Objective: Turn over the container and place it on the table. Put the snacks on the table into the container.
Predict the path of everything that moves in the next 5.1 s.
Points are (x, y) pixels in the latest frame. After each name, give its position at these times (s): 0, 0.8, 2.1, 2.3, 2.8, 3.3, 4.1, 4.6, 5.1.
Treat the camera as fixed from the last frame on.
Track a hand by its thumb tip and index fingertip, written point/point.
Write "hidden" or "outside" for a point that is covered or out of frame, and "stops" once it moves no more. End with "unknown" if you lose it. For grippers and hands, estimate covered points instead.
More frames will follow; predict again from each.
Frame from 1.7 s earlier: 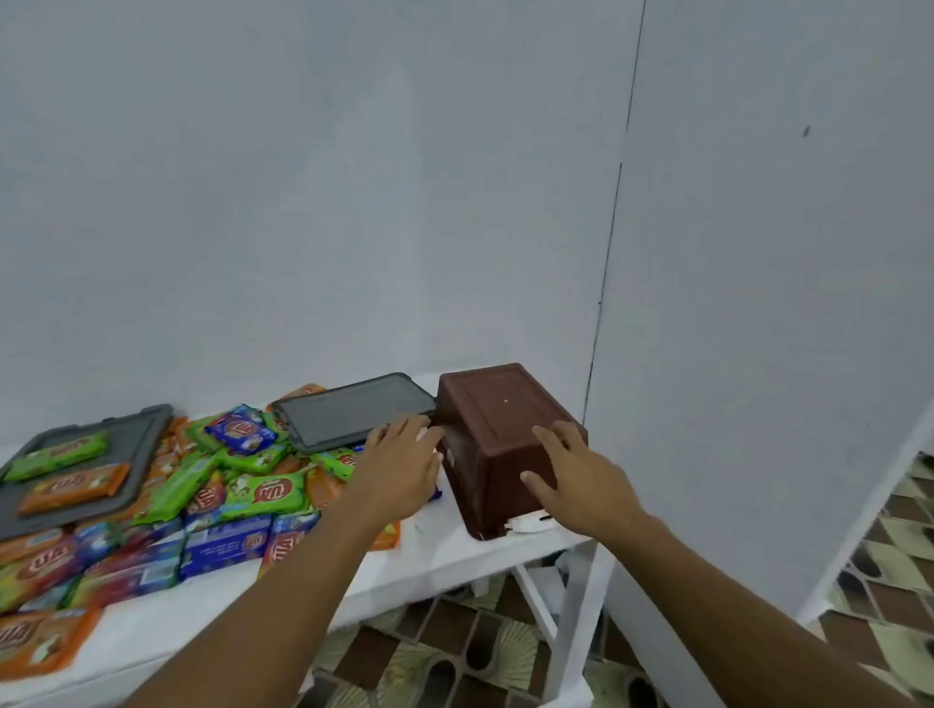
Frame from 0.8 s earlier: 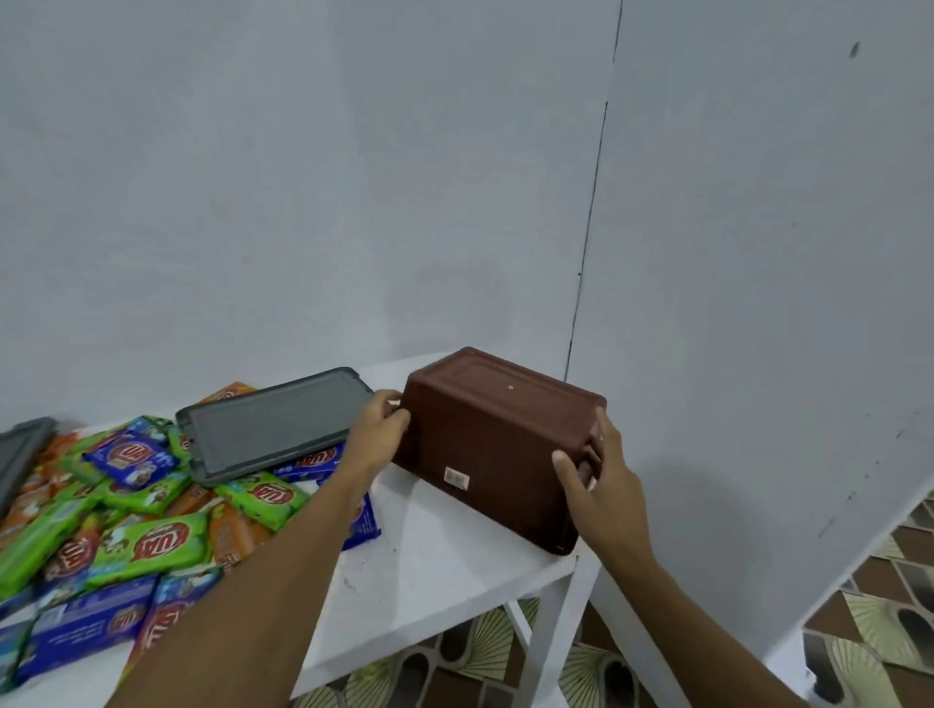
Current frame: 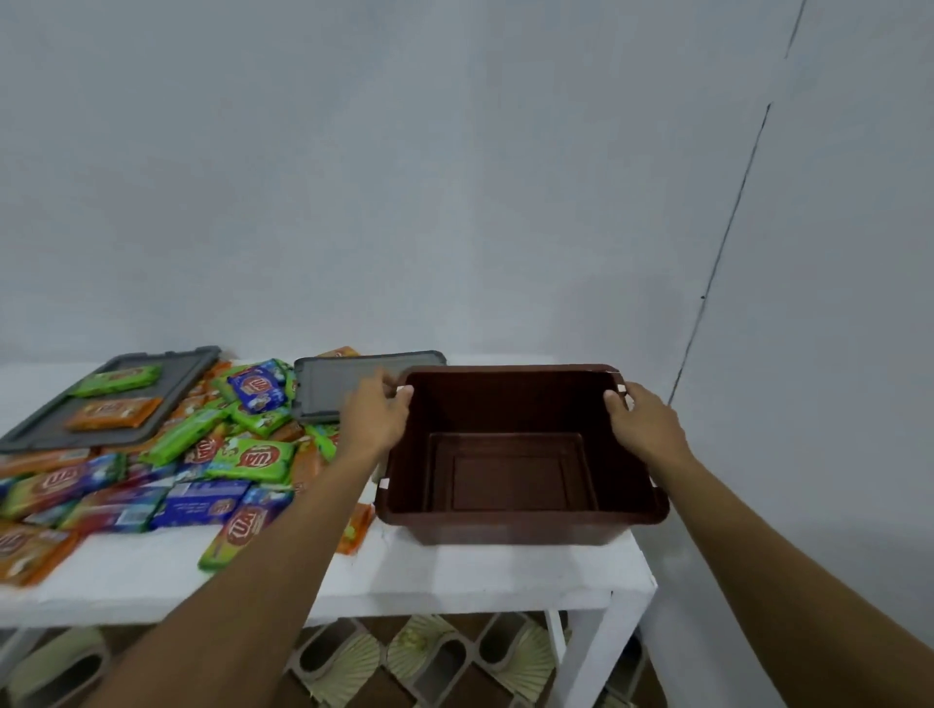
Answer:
brown plastic container: (520, 453) (506, 477) stops
rainbow snack packet: (245, 526) (245, 526) (246, 413) (321, 381) (471, 458) (466, 473) (458, 471) stops
orange snack packet: (355, 528) (355, 528) (335, 435) (419, 401) (534, 465) (518, 470) stops
blue snack packet: (201, 502) (201, 502) (201, 502) (201, 502) (201, 502) (201, 502) (201, 502) (200, 505) (174, 468)
left hand: (407, 383)/(400, 390) (319, 478)/(330, 444) (243, 448)/(256, 381) (320, 414)/(331, 357) (455, 479)/(469, 432) (442, 491)/(453, 451) (315, 436)/(324, 416) (184, 531)/(204, 486) (152, 450)/(155, 461)
right hand: (609, 390)/(612, 388) (457, 435)/(455, 409) (328, 416)/(322, 393) (426, 395)/(415, 364) (552, 436)/(546, 438) (537, 490)/(521, 450) (411, 418)/(410, 414) (273, 483)/(258, 450) (245, 459)/(257, 443)

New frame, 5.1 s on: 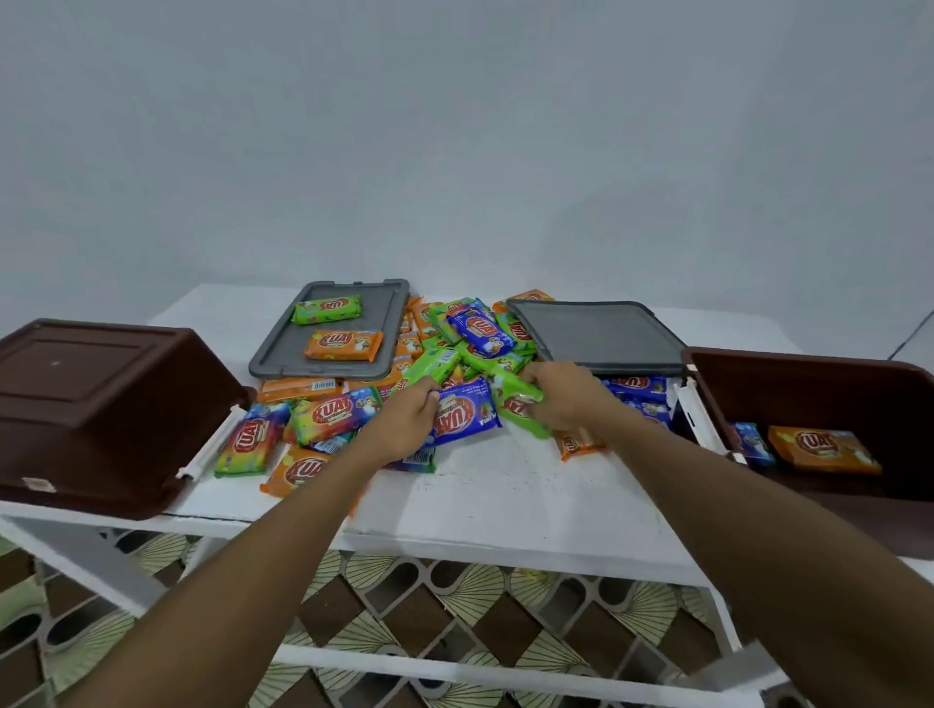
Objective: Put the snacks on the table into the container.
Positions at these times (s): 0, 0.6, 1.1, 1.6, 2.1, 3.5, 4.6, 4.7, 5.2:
blue snack packet: (464, 412) (579, 329) (830, 360) (782, 473) (781, 492) hidden hidden hidden (770, 489)
green snack packet: (520, 404) (699, 332) (890, 392) (904, 486) (862, 501) (854, 498) stops
rainbow snack packet: (416, 457) (416, 457) (416, 457) (416, 457) (416, 457) (415, 446) (510, 383) (547, 372) (800, 375)
orange snack packet: (579, 442) (579, 442) (579, 442) (579, 442) (579, 442) (555, 407) (616, 379) (669, 369) (877, 401)
left hand: (440, 390)/(437, 401) (585, 333)/(570, 294) (817, 348)/(819, 321) (760, 455)/(764, 443) (754, 475)/(767, 485) (417, 467)/(423, 431) (523, 366)/(518, 353) (559, 354)/(553, 342) (820, 411)/(797, 343)
right hand: (524, 408)/(526, 391) (703, 342)/(688, 299) (908, 383)/(897, 366) (917, 474)/(908, 457) (890, 479)/(853, 491) (554, 452)/(558, 417) (616, 376)/(608, 366) (662, 361)/(654, 349) (895, 368)/(897, 352)

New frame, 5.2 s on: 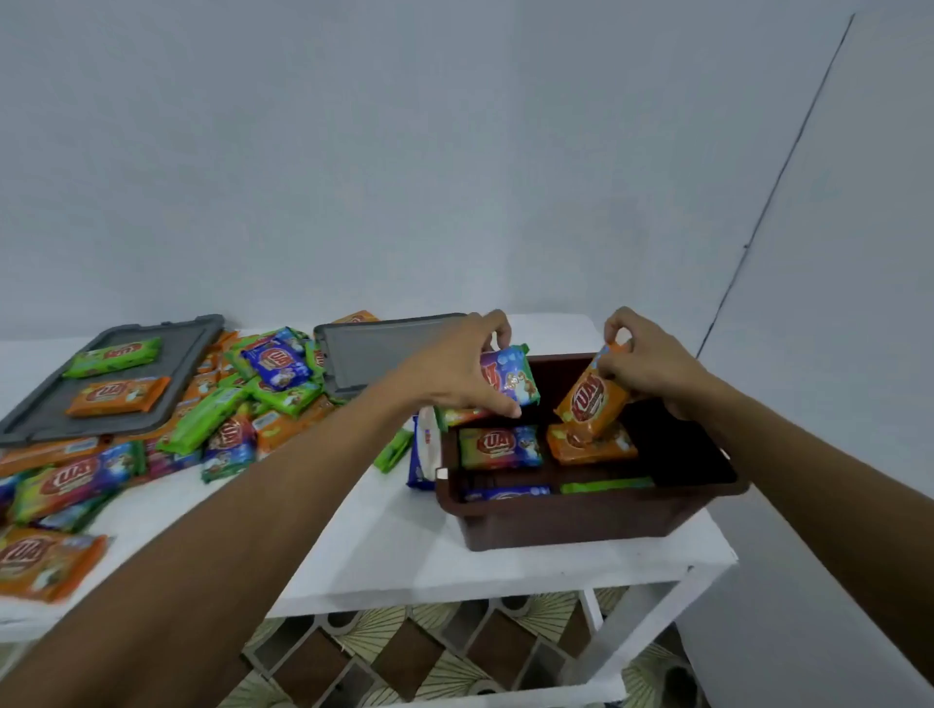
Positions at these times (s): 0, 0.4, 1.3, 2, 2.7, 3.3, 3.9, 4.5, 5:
rainbow snack packet: (496, 382) (522, 434) (530, 441) (515, 441) stops
orange snack packet: (595, 394) (592, 428) (578, 437) stops
green snack packet: (205, 419) (205, 419) (205, 419) (205, 419) (214, 407) (180, 426) (335, 380) (512, 486) (512, 489)
green snack packet: (394, 447) (394, 447) (394, 447) (394, 447) (334, 454) (306, 485) (472, 370) (593, 486) (613, 483)
left hand: (522, 414)/(504, 349) (524, 437)/(527, 387) (517, 458)/(516, 410) (409, 414)/(418, 390) (214, 437)/(205, 403) (180, 409)/(187, 398) (355, 351)/(363, 348) (514, 474)/(519, 476) (521, 454)/(521, 465)
right hand: (603, 361)/(603, 346) (606, 395)/(614, 376) (586, 453)/(589, 412) (490, 387)/(499, 385) (306, 481)/(336, 450) (285, 514)/(290, 452) (430, 383)/(446, 360) (619, 483)/(595, 476) (606, 440)/(585, 454)

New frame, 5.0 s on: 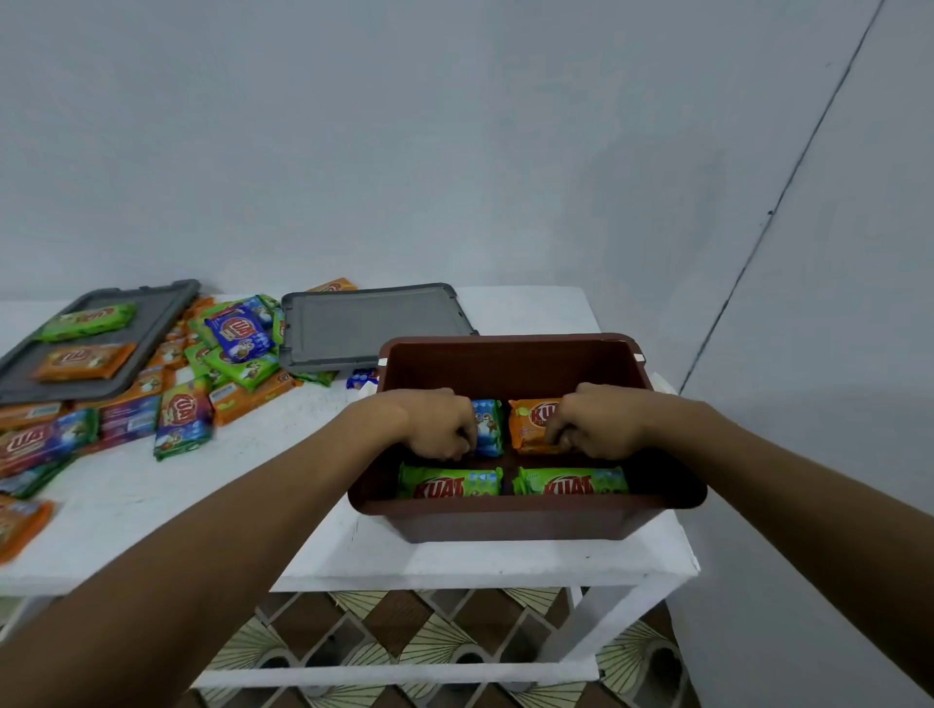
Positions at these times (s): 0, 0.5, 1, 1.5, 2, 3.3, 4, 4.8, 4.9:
rainbow snack packet: (44, 439) (44, 439) (44, 439) (80, 432) (78, 418) (465, 416) (458, 416) stops
rainbow snack packet: (182, 418) (182, 418) (182, 418) (174, 417) (217, 421) (549, 416) (532, 417) (541, 414) (541, 414)
left hand: (467, 442)/(471, 453) (384, 385)/(392, 375) (202, 453)/(193, 405) (56, 458)/(56, 402) (65, 448)/(56, 377) (453, 433)/(461, 386) (411, 397)/(418, 395) (1, 484)/(43, 450) outside/(23, 448)
right hand: (562, 432)/(542, 444) (468, 383)/(462, 391) (243, 427)/(245, 424) (124, 468)/(166, 421) (193, 460)/(225, 399) (561, 433)/(543, 395) (533, 404)/(509, 390) (154, 449)/(144, 433) (129, 454)/(114, 422)

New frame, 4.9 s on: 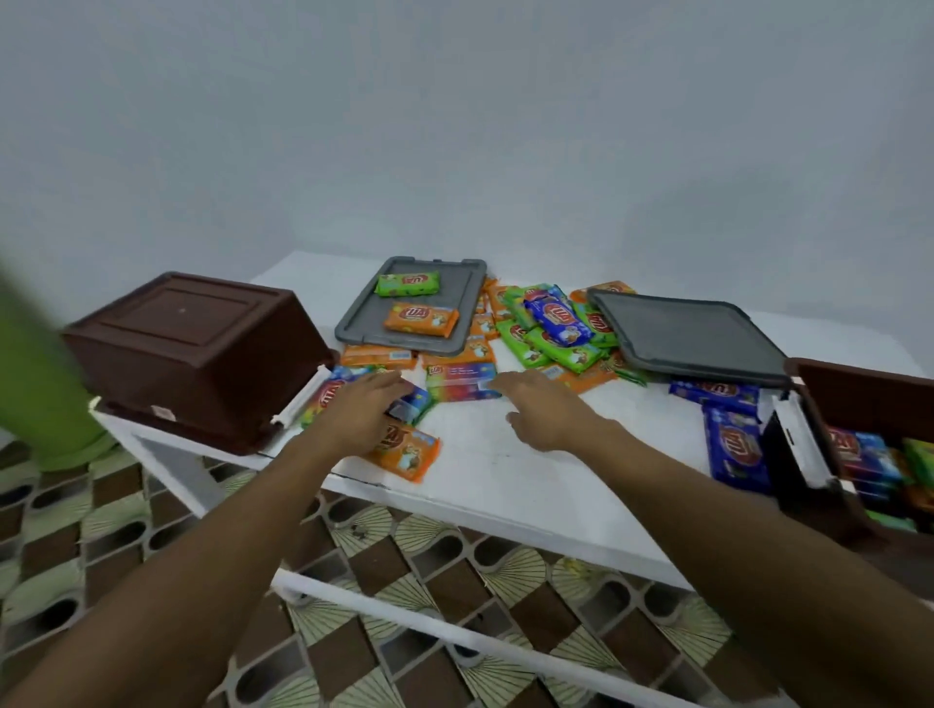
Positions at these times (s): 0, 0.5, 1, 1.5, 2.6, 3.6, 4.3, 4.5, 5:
rainbow snack packet: (409, 404) (418, 381) (493, 353) (816, 355) (910, 520) (891, 517) stops
rainbow snack packet: (463, 382) (486, 404) (585, 365) (927, 397) outside outside stops
blue snack packet: (737, 447) (737, 447) (737, 447) (737, 447) (737, 447) (737, 447) (737, 447) (737, 447) (680, 425)
left hand: (373, 416)/(412, 385) (395, 384)/(421, 362) (503, 327)/(493, 322) (811, 388)/(799, 321) (883, 518)/(886, 499) (865, 428)/(856, 419) (570, 422)/(567, 384) (573, 412)/(561, 391) (553, 405)/(548, 391)
right hand: (511, 412)/(491, 380) (488, 430)/(501, 397) (577, 400)/(591, 340) (916, 421)/(911, 375) outside outside (637, 425)/(626, 398) (627, 453)/(633, 422) (625, 456)/(645, 423)

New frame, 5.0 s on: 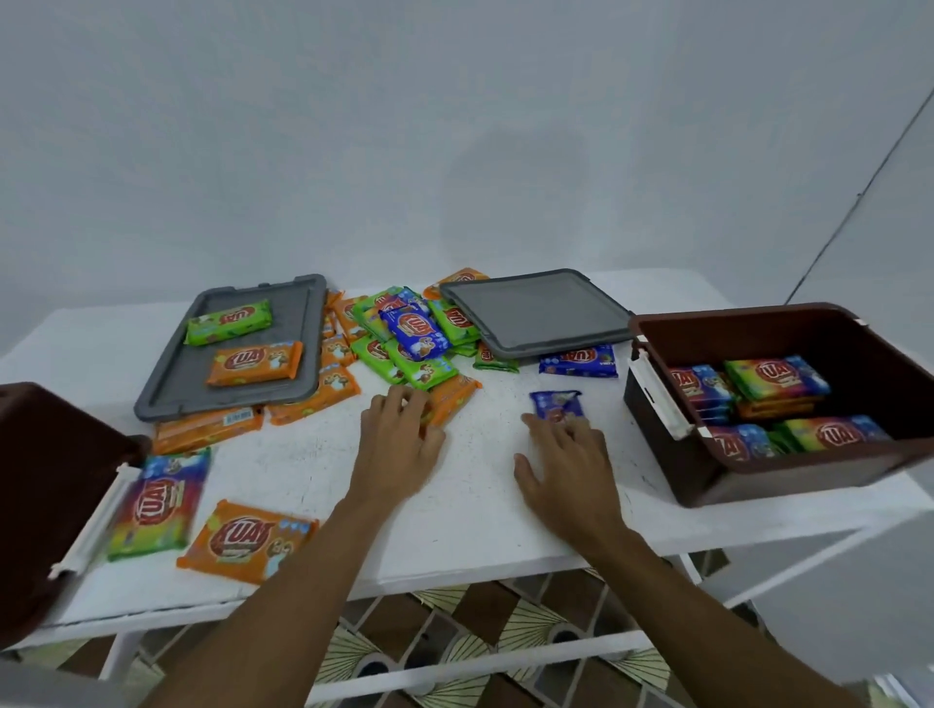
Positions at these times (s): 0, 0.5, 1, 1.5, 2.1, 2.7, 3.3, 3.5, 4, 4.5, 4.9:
blue snack packet: (558, 409) (488, 484) (473, 471) (461, 453) (462, 458) (513, 376) (733, 367) (720, 377) (727, 376) (710, 374) hidden
blue snack packet: (578, 361) (578, 361) (571, 382) (539, 425) (538, 452) (625, 359) (800, 372) (801, 368) (806, 366) (795, 379) hidden
left hand: (432, 425)/(424, 409) (477, 449)/(456, 421) (473, 467)/(463, 409) (474, 484)/(450, 420) (472, 488)/(453, 426) (523, 408)/(497, 347) (735, 384)/(734, 337) (711, 395)/(703, 359) (732, 397)/(695, 373) (522, 379)/(519, 359) (410, 343)/(408, 336)
right hand: (516, 457)/(527, 415) (544, 418)/(531, 400) (533, 423)/(552, 383) (524, 438)/(551, 390) (571, 476)/(510, 424) (617, 384)/(614, 325) (799, 390)/(756, 346) (794, 389)/(762, 349) (786, 395)/(758, 348) (649, 317)/(638, 320) (510, 359)/(465, 330)

